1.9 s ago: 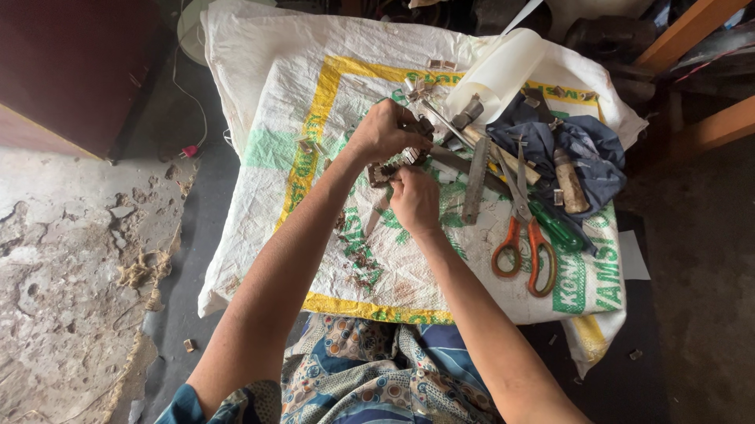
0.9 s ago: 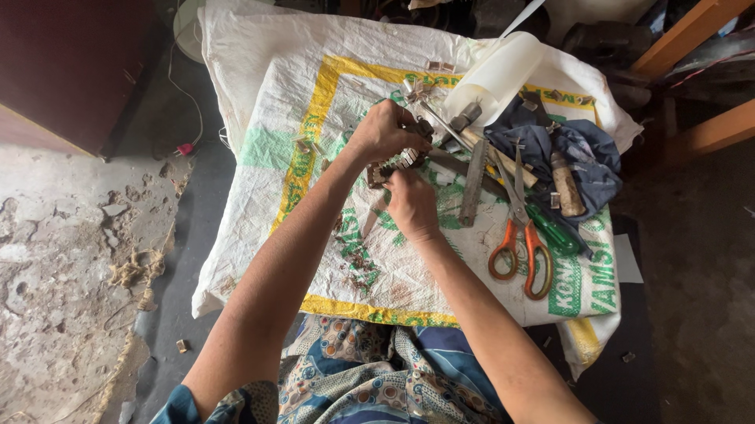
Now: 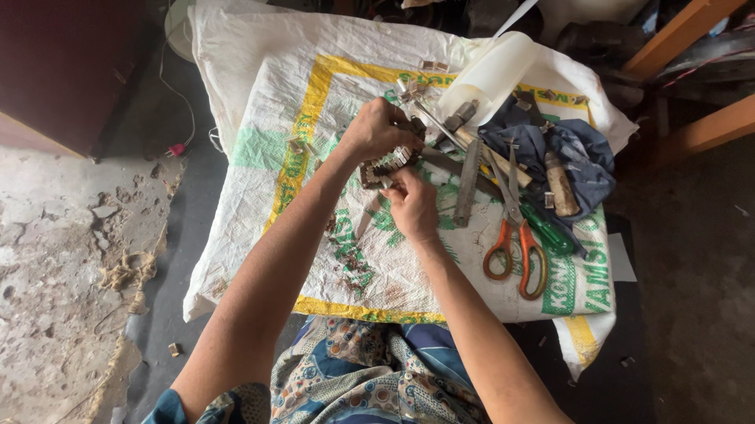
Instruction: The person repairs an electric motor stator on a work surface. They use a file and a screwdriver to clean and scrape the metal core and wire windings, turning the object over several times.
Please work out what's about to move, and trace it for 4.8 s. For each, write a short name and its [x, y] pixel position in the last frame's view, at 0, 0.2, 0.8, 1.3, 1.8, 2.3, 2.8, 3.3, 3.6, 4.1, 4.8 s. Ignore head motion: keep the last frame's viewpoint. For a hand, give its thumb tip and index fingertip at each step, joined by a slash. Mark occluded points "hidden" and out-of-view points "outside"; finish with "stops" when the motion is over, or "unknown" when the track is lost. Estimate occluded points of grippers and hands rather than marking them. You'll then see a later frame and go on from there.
left hand: [419, 145]/[412, 134] [417, 143]/[411, 132] [419, 148]/[412, 138] [414, 146]/[413, 131] [410, 142]/[408, 132] [411, 151]/[411, 135] [409, 152]/[411, 137] stops
right hand: [390, 185]/[392, 184] [392, 183]/[392, 178] [393, 180]/[394, 181] [400, 179]/[399, 180] [397, 178]/[395, 181] [392, 186]/[399, 183] [392, 178]/[400, 179] [392, 178]/[407, 183] [389, 183]/[405, 175] [389, 175]/[410, 158] [388, 179]/[415, 150]

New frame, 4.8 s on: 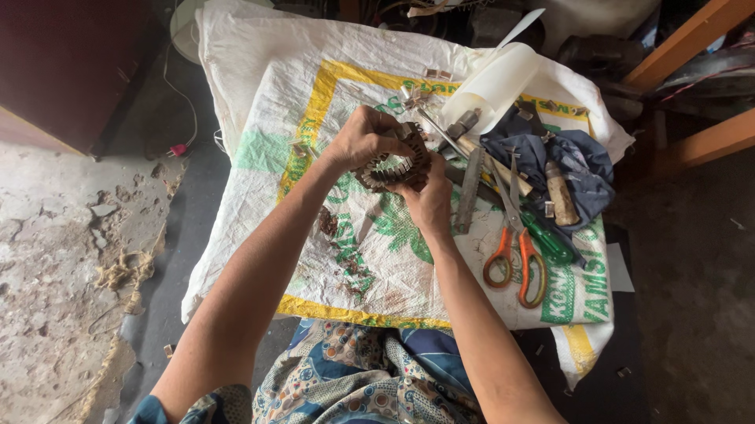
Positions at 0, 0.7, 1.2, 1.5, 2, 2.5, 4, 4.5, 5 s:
right hand: [391, 180]/[418, 152] [396, 179]/[421, 158] [392, 180]/[422, 155] [391, 181]/[415, 158] [398, 183]/[398, 182] [398, 183]/[398, 182] [395, 179]/[398, 185] [404, 182]/[407, 181] [401, 179]/[402, 184]

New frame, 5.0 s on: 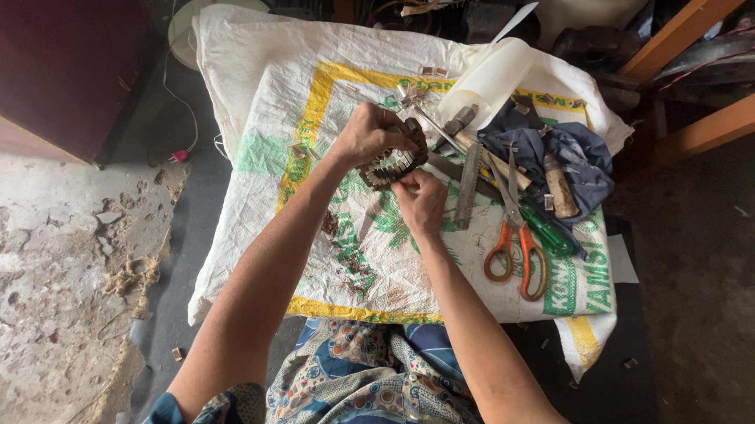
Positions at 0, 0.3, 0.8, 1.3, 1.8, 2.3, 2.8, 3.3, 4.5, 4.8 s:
long green-handled screwdriver: [493, 180] [493, 180] [493, 180] [488, 182] [496, 120] [561, 214] [512, 240] [504, 233] [537, 218] [478, 174]
flat gray metal file: [467, 186] [467, 186] [467, 186] [449, 190] stops
orange-handled scissors: [513, 218] [513, 218] [513, 218] [521, 236] [527, 231] [531, 226] stops
left hand: [409, 146]/[408, 136] [406, 145]/[406, 135] [408, 136]/[409, 131] [408, 141]/[406, 134] [401, 138]/[398, 132] [403, 127]/[399, 118] [404, 123]/[401, 117] [404, 127]/[400, 120] [393, 126]/[391, 119] [396, 129]/[396, 123]
right hand: [397, 181]/[398, 186] [401, 182]/[401, 186] [483, 186]/[491, 168] [462, 161]/[467, 147] [483, 61]/[471, 61] [496, 162]/[470, 141] [464, 207]/[444, 190] [447, 198]/[433, 181] [494, 172]/[481, 157] [465, 137]/[457, 125]

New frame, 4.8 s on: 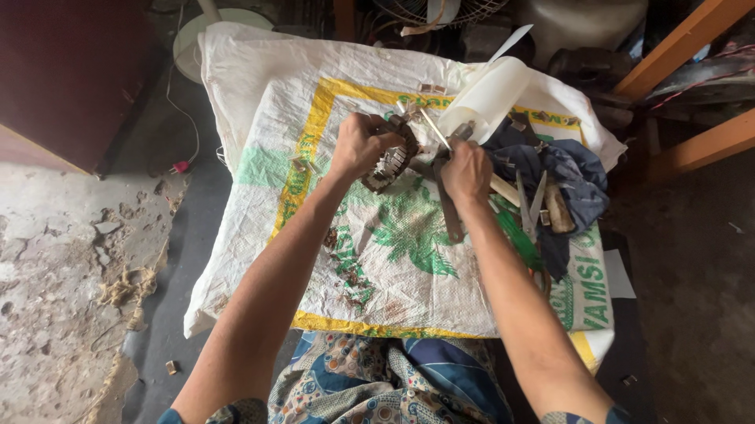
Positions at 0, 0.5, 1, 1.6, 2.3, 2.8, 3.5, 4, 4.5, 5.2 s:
right hand: [463, 148]/[455, 136] [400, 181]/[399, 180] [398, 182]/[395, 180] [399, 179]/[396, 179] [399, 187]/[403, 180] [398, 187]/[403, 180] [395, 182]/[398, 182] [396, 186]/[400, 180] [395, 182]/[396, 181] [394, 180]/[395, 186]

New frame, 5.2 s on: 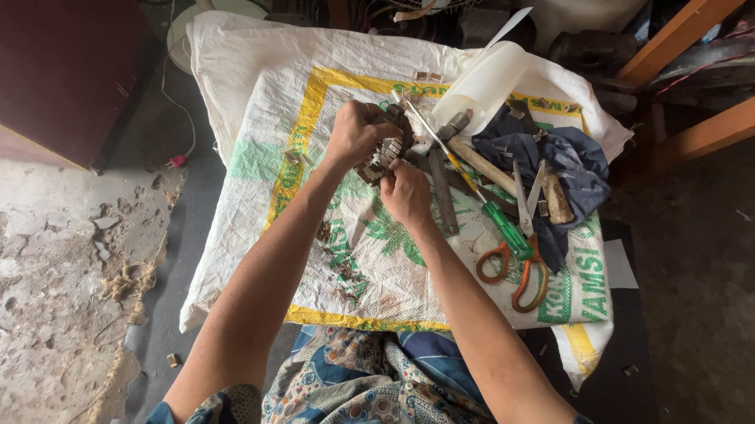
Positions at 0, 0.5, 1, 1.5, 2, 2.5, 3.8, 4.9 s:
left hand: [393, 131]/[391, 126] [395, 135]/[394, 126] [396, 134]/[394, 125] [401, 141]/[402, 131] [401, 139]/[399, 133] [406, 140]/[400, 130] [411, 140]/[390, 152] [395, 180]/[358, 155]
right hand: [389, 171]/[391, 177] [396, 178]/[392, 177] [395, 188]/[392, 179] [393, 199]/[380, 185] [411, 210]/[393, 187] [402, 196]/[387, 180] [405, 192]/[407, 189] [414, 180]/[418, 167]

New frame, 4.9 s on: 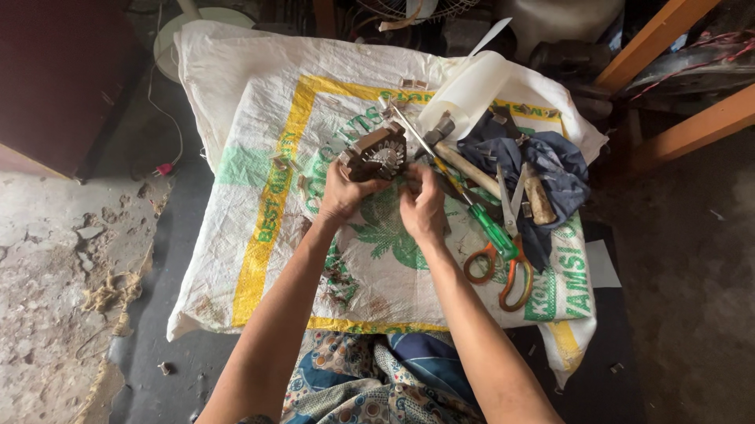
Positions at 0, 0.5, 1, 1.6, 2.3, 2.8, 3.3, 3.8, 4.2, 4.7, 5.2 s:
left hand: [386, 185]/[348, 160] [372, 197]/[382, 173] [371, 194]/[381, 173] [371, 193]/[381, 172] [371, 189]/[383, 174] [376, 188]/[382, 172] [371, 190]/[379, 170] [372, 190]/[379, 161] [373, 190]/[381, 162] [372, 190]/[378, 172] [368, 190]/[345, 171]
right hand: [404, 185]/[408, 172] [400, 184]/[405, 170] [397, 183]/[404, 174] [394, 186]/[400, 184] [400, 186]/[399, 187] [399, 190]/[401, 186] [397, 187]/[401, 186] [395, 187]/[396, 182] [393, 186]/[394, 180] [393, 197]/[396, 184] [452, 166]/[449, 160]

